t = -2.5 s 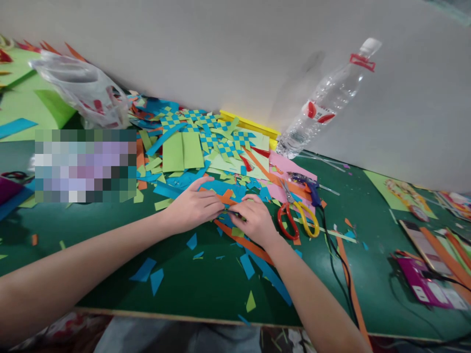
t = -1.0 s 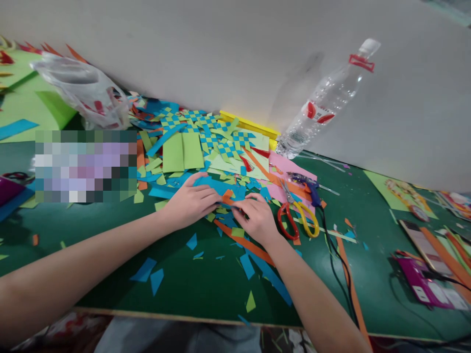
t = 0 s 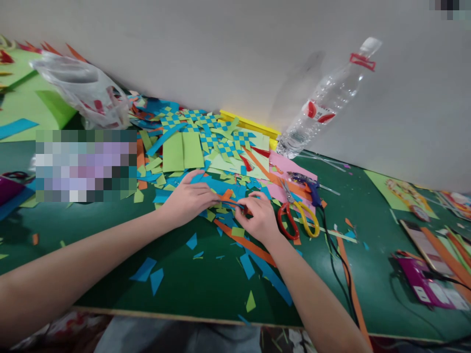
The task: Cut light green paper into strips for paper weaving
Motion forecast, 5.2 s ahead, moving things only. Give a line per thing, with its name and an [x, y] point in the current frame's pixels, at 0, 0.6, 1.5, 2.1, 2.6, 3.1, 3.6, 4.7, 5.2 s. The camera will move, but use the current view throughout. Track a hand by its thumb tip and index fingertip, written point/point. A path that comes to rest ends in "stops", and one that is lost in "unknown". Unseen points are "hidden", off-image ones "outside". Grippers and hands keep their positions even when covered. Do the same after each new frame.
blue paper strip: [231, 203] [234, 189] [243, 199] [252, 200] [252, 199] [257, 194] [258, 193] [262, 203] [263, 201]
orange paper strip: [229, 201] [237, 205] [240, 207] [239, 207] [239, 207] [241, 207] [242, 208] [227, 199] [226, 199]
left hand: [219, 199]/[219, 202] [215, 193]/[215, 190] [223, 204]/[222, 203] [224, 206]/[218, 211] [223, 207]/[217, 213] [224, 205]/[211, 217] [224, 206]/[214, 218] [225, 214]/[215, 225] [224, 211]/[221, 219]
right hand: [239, 206]/[236, 208] [254, 194]/[255, 192] [232, 210]/[233, 196] [240, 199]/[240, 198] [242, 198]/[240, 198] [254, 190]/[250, 201] [255, 190]/[253, 206] [234, 202]/[238, 209] [235, 201]/[240, 204]

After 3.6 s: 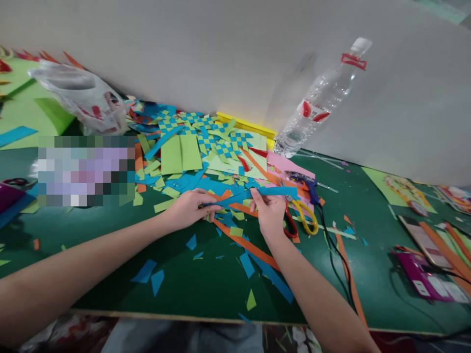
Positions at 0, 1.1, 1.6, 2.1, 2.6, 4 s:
blue paper strip: [255, 193] [260, 203] [260, 200] [261, 201] [261, 197] [244, 185]
orange paper strip: [240, 208] [225, 200] [224, 199] [224, 200] [224, 200] [241, 207]
left hand: [222, 207]/[213, 218] [224, 214]/[214, 225] [222, 212]/[220, 220] [221, 210]/[219, 219] [222, 213]/[217, 222] [211, 194]/[207, 204]
right hand: [252, 190]/[252, 205] [232, 202]/[236, 209] [233, 201]/[238, 204] [234, 200]/[237, 205] [240, 196]/[241, 202] [282, 178]/[281, 184]

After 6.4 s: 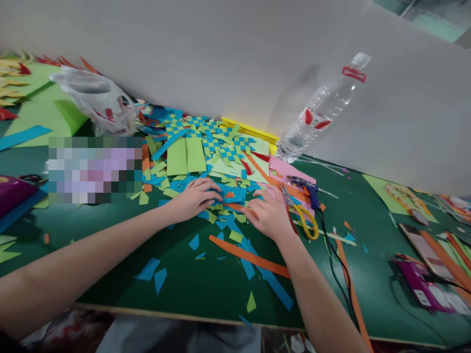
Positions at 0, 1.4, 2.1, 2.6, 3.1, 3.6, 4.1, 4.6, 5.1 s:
red and yellow scissors: [297, 212] [289, 206] [268, 213] [268, 212] [267, 212] [265, 211] [261, 213] stops
orange paper strip: [237, 208] [250, 214] [250, 214] [250, 214] [250, 214] [250, 214] [250, 214] hidden hidden
left hand: [213, 199]/[221, 202] [215, 196]/[218, 198] [221, 209]/[233, 205] [221, 211]/[236, 202] [221, 212]/[236, 201] [221, 211]/[236, 201] [222, 213]/[236, 200] [222, 216]/[236, 201] [213, 203]/[231, 204]
right hand: [243, 209]/[244, 210] [289, 214]/[298, 206] [273, 223]/[275, 205] [274, 222]/[275, 203] [271, 223]/[272, 204] [273, 220]/[269, 203] [268, 222]/[265, 206] stops

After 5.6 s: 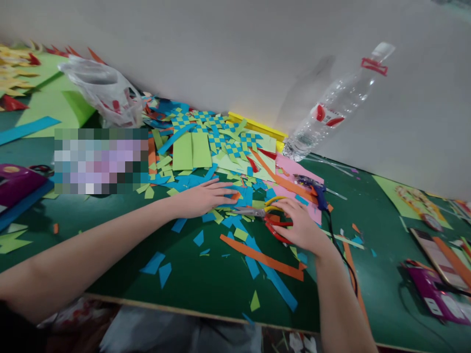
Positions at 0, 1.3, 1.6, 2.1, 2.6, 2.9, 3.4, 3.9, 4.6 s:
left hand: [211, 201]/[237, 203] [220, 202]/[235, 201] [213, 202]/[233, 204] [215, 202]/[233, 203] [215, 202]/[233, 204] [217, 203]/[234, 203] [224, 201]/[236, 199] [219, 203]/[233, 203] [218, 201]/[233, 203]

